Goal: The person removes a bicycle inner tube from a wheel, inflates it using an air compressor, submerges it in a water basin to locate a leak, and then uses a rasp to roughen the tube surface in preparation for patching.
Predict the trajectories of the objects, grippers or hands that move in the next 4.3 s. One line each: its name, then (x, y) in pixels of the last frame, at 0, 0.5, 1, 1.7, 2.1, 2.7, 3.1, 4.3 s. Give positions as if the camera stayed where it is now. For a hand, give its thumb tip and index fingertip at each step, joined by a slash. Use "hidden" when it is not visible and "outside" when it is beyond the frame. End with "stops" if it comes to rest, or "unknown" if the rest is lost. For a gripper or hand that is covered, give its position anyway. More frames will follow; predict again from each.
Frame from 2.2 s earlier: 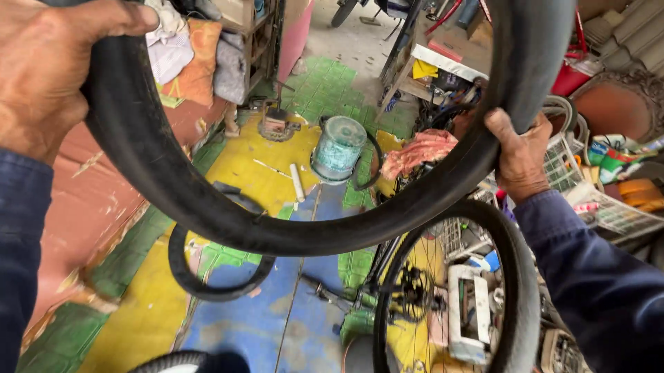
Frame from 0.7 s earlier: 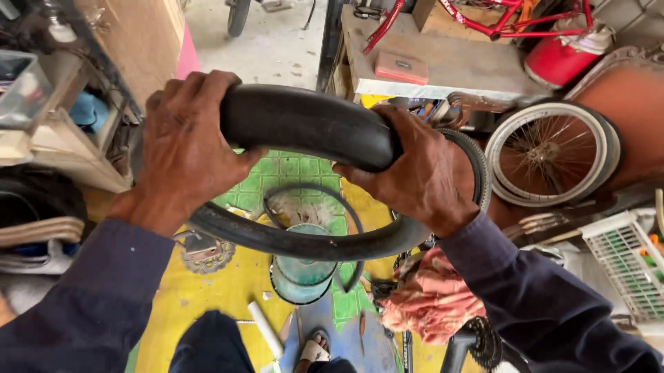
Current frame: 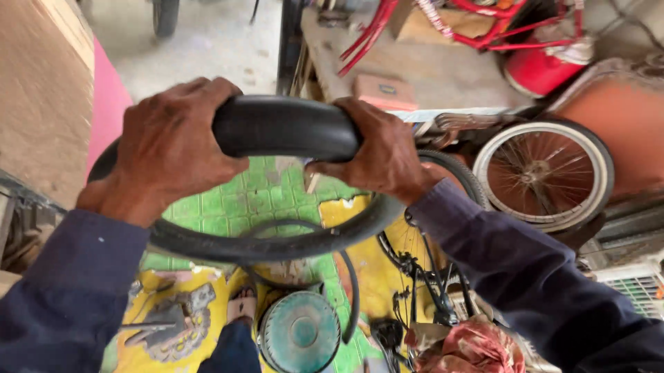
inflated black inner tube: (288, 126) (188, 1) outside outside outside outside outside outside
left hand: (243, 151)/(234, 95) (143, 15)/outside outside outside outside outside outside outside
right hand: (306, 166)/(322, 103) (216, 42)/outside outside outside outside outside outside outside

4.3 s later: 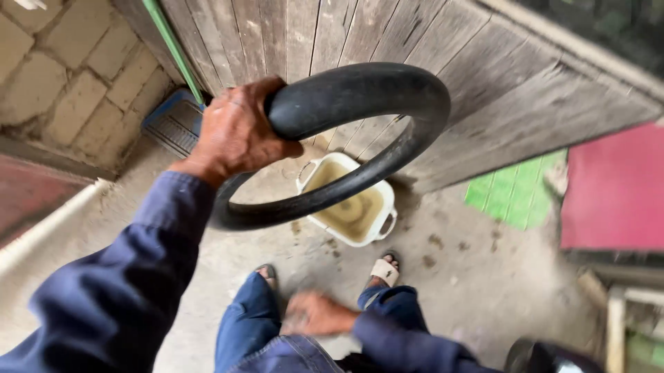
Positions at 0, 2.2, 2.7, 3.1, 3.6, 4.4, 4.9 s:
inflated black inner tube: (337, 98) (340, 195) (345, 197) (346, 195) (345, 196) (338, 196) (345, 196)
right hand: (301, 310)/(303, 305) (359, 210)/(358, 192) (357, 208)/(357, 191) (359, 207)/(358, 190) (357, 205)/(357, 188) (350, 207)/(352, 186) (364, 206)/(367, 188)

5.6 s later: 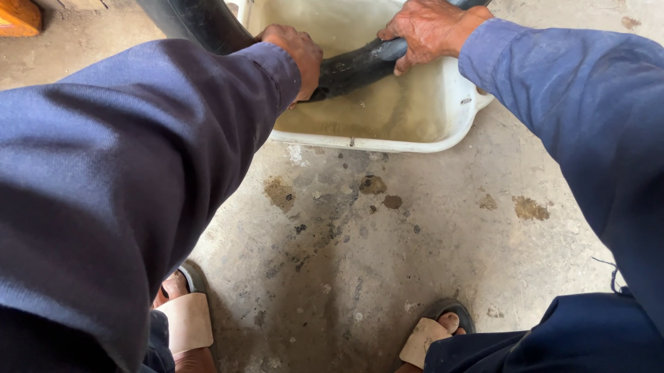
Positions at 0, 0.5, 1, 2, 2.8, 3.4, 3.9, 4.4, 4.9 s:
inflated black inner tube: (353, 70) (353, 70) (359, 64) (357, 80) (357, 91) (367, 66) (351, 70) (343, 81) (342, 81)
left hand: (289, 103)/(294, 72) (293, 92)/(299, 66) (309, 88)/(310, 68) (307, 102)/(302, 94) (309, 112)/(297, 88) (290, 92)/(280, 75) (307, 104)/(297, 72) (302, 104)/(294, 96) (303, 105)/(293, 93)
right hand: (403, 74)/(381, 39) (401, 74)/(382, 42) (399, 74)/(384, 40) (401, 84)/(385, 53) (402, 88)/(386, 62) (432, 68)/(408, 17) (391, 84)/(382, 41) (377, 97)/(370, 59) (375, 96)/(368, 55)

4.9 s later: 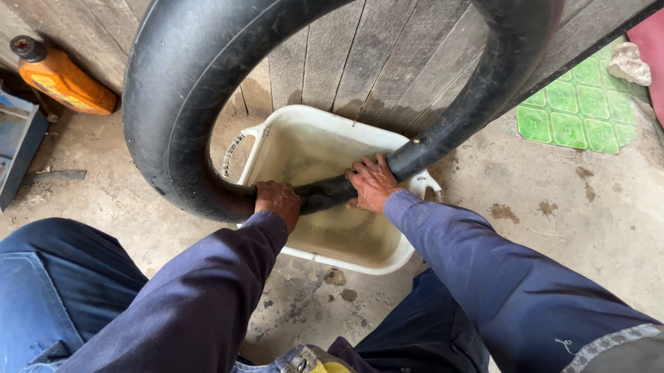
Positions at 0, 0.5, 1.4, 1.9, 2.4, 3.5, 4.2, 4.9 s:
inflated black inner tube: (324, 194) (324, 195) (326, 196) (315, 194) (335, 199) (329, 198) (328, 196) (313, 208)
left hand: (287, 211)/(283, 197) (287, 213)/(282, 199) (287, 214)/(283, 199) (274, 209)/(274, 190) (278, 214)/(276, 197) (283, 218)/(282, 203) (285, 215)/(282, 200) (231, 209)/(235, 194)
right hand: (348, 207)/(350, 174) (349, 209)/(350, 175) (349, 211)/(350, 175) (337, 215)/(333, 173) (373, 206)/(377, 176) (359, 207)/(363, 181) (358, 207)/(362, 185) (380, 205)/(368, 167)

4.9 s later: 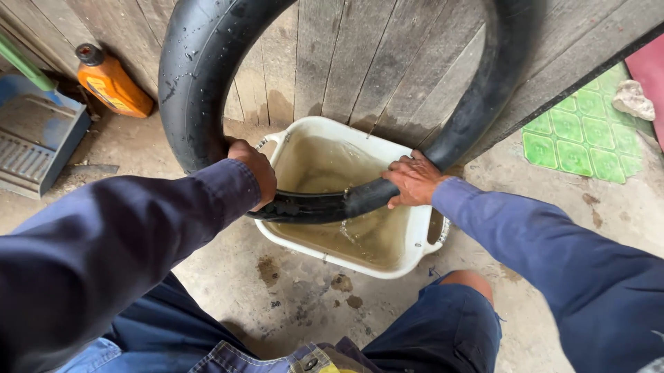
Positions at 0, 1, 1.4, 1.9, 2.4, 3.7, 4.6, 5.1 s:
inflated black inner tube: (327, 206) (340, 199) (340, 202) (340, 201) (341, 202) (343, 195) (342, 196) (354, 196)
left hand: (253, 199)/(256, 188) (301, 212)/(299, 198) (302, 211)/(299, 197) (300, 212)/(299, 198) (302, 210)/(302, 198) (294, 206)/(294, 194) stops
right hand: (390, 210)/(379, 174) (373, 208)/(369, 184) (371, 209)/(372, 191) (371, 207)/(371, 187) (371, 211)/(366, 186) (380, 204)/(379, 178) (378, 205)/(380, 182) (418, 194)/(399, 160)

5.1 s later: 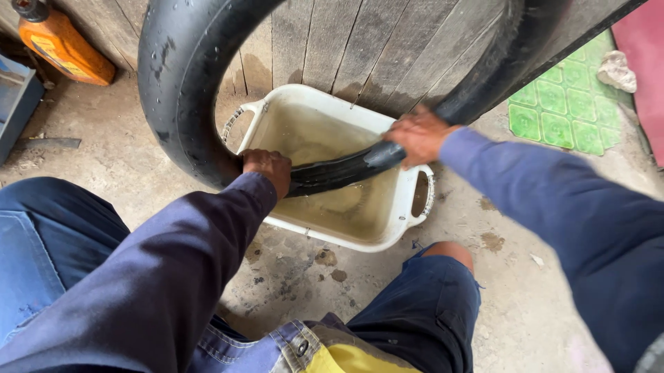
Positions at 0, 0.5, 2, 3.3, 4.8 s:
inflated black inner tube: (337, 172) (320, 176) (333, 173) (348, 186) (336, 197)
left hand: (277, 183)/(276, 167) (247, 181)/(251, 166) (289, 190)/(290, 173) (302, 208)/(306, 174) (302, 213)/(303, 185)
right hand: (402, 170)/(383, 135) (384, 176)/(372, 143) (367, 185)/(359, 150) (397, 200)/(392, 161) (384, 210)/(354, 184)

